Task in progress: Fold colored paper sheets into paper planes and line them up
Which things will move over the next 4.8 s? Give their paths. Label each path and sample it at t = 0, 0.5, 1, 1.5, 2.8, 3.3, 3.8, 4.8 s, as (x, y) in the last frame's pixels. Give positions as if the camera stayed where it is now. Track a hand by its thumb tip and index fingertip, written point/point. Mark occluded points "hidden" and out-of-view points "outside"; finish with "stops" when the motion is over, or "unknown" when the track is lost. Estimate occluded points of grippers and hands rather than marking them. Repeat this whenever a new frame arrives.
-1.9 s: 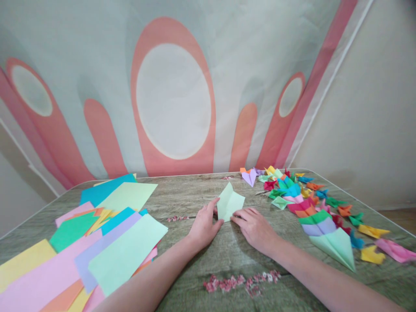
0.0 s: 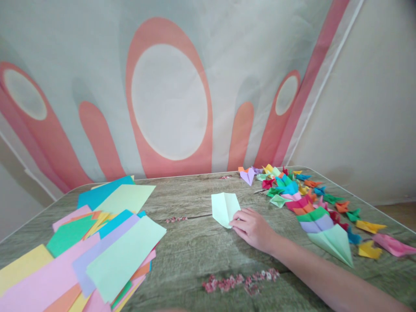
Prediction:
light green folded paper sheet: (225, 209) (224, 210) (223, 209) (225, 207) (223, 207) (223, 207) (223, 206) (218, 198)
right hand: (235, 226)/(231, 228) (234, 228)/(230, 230) (234, 228)/(228, 229) (234, 226)/(231, 227) (235, 219)/(238, 223) (235, 219)/(238, 223) (236, 220)/(238, 223) (235, 215)/(224, 213)

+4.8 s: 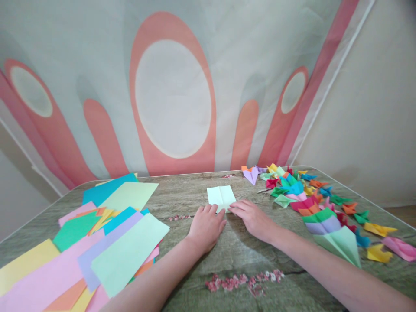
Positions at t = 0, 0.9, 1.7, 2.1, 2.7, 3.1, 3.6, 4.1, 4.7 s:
left hand: (226, 221)/(225, 213) (228, 226)/(226, 212) (229, 228)/(228, 212) (224, 225)/(221, 215) (221, 226)/(218, 217) (225, 222)/(219, 220) (233, 228)/(230, 215) (231, 224)/(230, 214) (217, 220)/(226, 211)
right hand: (239, 214)/(227, 212) (238, 217)/(230, 216) (236, 218)/(228, 213) (237, 217)/(229, 214) (240, 216)/(233, 215) (241, 217)/(233, 215) (240, 218)/(231, 213) (249, 208)/(238, 206) (251, 210)/(236, 203)

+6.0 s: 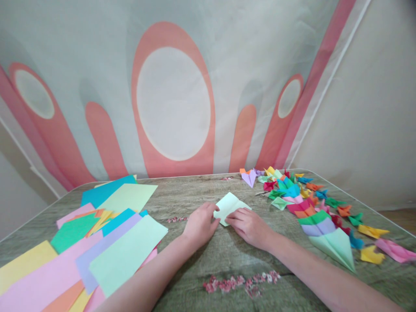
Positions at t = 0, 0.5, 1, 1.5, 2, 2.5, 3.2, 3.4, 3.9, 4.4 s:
left hand: (217, 220)/(219, 212) (225, 226)/(222, 229) (221, 221)/(220, 226) (222, 226)/(223, 228) (222, 230)/(226, 225) (222, 230)/(226, 227) (225, 230)/(227, 226) (226, 230)/(226, 227) (226, 230)/(225, 229) (223, 231)/(226, 229)
right hand: (233, 225)/(226, 224) (234, 226)/(231, 226) (232, 216)/(235, 220) (231, 214)/(235, 218) stops

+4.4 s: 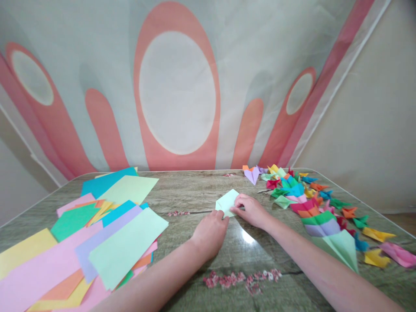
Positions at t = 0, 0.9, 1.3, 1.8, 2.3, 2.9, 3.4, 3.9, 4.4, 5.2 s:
left hand: (224, 227)/(227, 225) (224, 222)/(228, 216) (224, 224)/(223, 224) (230, 236)/(226, 220) (228, 225)/(225, 226) (223, 217)/(224, 221) (226, 220)/(224, 224) (228, 223)/(223, 226) (227, 225)/(226, 225) (224, 222)/(227, 214)
right hand: (232, 209)/(238, 212) (233, 209)/(237, 211) (236, 221)/(231, 222) (236, 228)/(228, 225) (235, 224)/(231, 226) (234, 216)/(237, 220) (233, 212)/(237, 217) (234, 213)/(237, 217) (233, 212)/(238, 217) (233, 230)/(225, 218)

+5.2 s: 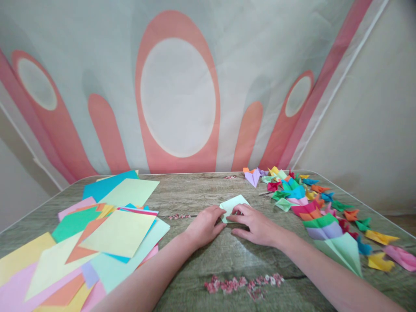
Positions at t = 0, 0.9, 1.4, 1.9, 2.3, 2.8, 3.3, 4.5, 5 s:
left hand: (225, 225)/(228, 217) (225, 224)/(224, 227) (225, 221)/(226, 225) (224, 219)/(225, 223) (224, 219)/(227, 215) (223, 230)/(226, 230) (221, 232)/(228, 228) (221, 231)/(227, 227) (224, 233)/(228, 227)
right hand: (235, 234)/(226, 221) (235, 229)/(228, 224) (234, 221)/(231, 222) (234, 215)/(236, 220) (235, 216)/(237, 219) (234, 216)/(238, 221) (234, 216)/(238, 221) (234, 216)/(238, 220) (234, 217)/(237, 213)

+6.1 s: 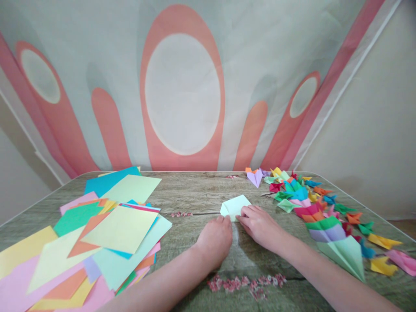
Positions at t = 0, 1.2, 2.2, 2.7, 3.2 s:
left hand: (227, 235)/(230, 228) (222, 225)/(228, 227) (225, 217)/(228, 219) (227, 218)/(227, 222) (221, 220)/(226, 218)

